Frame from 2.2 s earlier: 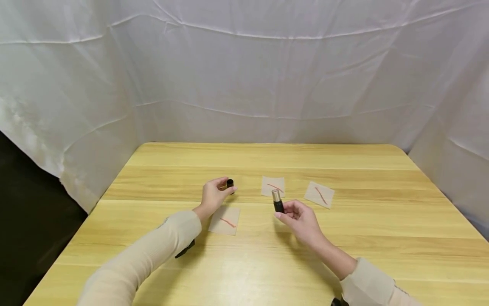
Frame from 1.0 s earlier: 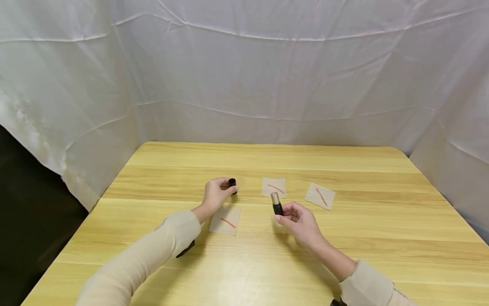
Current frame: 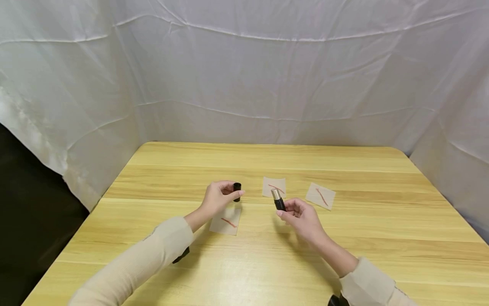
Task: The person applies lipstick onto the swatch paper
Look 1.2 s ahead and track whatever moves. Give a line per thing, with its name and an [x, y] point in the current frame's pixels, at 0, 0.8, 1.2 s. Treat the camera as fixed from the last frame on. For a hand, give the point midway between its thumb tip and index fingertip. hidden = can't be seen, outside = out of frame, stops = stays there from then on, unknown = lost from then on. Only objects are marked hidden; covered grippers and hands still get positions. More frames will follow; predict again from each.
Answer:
black lipstick cap: [237, 191] [239, 202] [240, 208]
left hand: [243, 191] [247, 205] [249, 210]

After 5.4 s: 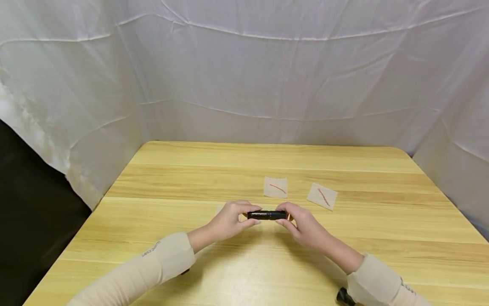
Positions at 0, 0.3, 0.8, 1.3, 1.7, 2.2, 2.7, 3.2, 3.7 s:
black lipstick cap: [258, 215] [258, 217] [258, 218] [260, 221] [262, 222] [262, 221] [260, 216] [257, 209] [256, 197]
black and gold lipstick tube: [277, 215] [278, 217] [278, 219] [280, 221] [282, 221] [282, 222] [279, 220] [274, 218] [265, 210]
left hand: [263, 217] [263, 219] [264, 221] [265, 223] [267, 224] [268, 224] [265, 217] [260, 207] [259, 195]
right hand: [277, 218] [278, 220] [278, 221] [279, 224] [279, 224] [280, 226] [278, 223] [273, 221] [265, 215]

